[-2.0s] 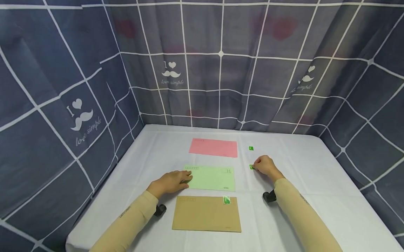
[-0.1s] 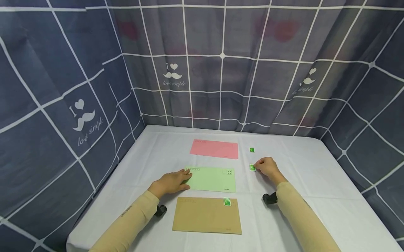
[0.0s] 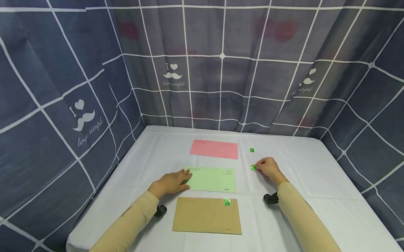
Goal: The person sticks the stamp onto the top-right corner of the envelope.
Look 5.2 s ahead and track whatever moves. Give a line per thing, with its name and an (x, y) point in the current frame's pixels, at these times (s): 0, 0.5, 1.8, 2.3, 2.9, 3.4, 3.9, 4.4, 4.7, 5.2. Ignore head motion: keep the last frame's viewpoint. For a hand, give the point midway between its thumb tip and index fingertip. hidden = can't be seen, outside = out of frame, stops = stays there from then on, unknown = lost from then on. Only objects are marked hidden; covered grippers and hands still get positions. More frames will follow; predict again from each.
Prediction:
small green postage stamp: (253, 167) (252, 167) (241, 166) (238, 165) (236, 164) (233, 164) (232, 165) (230, 165) (228, 165) (228, 167)
right hand: (256, 168) (254, 166) (243, 165) (240, 164) (237, 163) (235, 164) (233, 164) (231, 164) (229, 165) (229, 167)

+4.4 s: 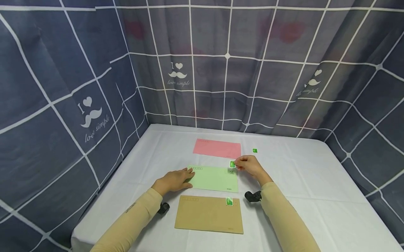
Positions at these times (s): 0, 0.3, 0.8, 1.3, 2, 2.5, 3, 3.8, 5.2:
small green postage stamp: (233, 165) (232, 165) (231, 167) (229, 169) stops
right hand: (234, 164) (232, 165) (232, 166) (230, 168) (229, 169) stops

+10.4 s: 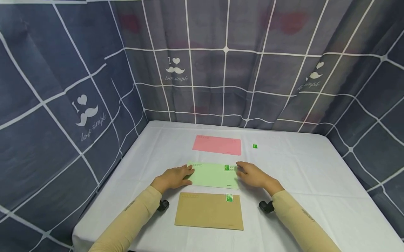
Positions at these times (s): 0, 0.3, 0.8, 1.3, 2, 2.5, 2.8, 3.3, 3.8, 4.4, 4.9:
left hand: (191, 179) (191, 179) (191, 182) (190, 185) (193, 176) (198, 155) (199, 148) (201, 146) stops
right hand: (236, 168) (241, 164) (252, 158) (254, 156) (258, 154) (256, 157) (255, 159) (259, 160) (263, 162) stops

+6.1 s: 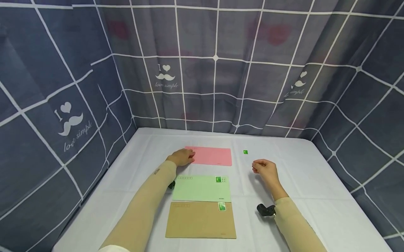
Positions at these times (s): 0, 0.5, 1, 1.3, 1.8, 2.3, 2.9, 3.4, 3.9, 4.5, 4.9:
pink envelope: (208, 156) (206, 158) (206, 160) (206, 161) (205, 162) (204, 163) stops
left hand: (193, 157) (192, 160) (191, 162) (191, 163) (190, 165) (190, 167) stops

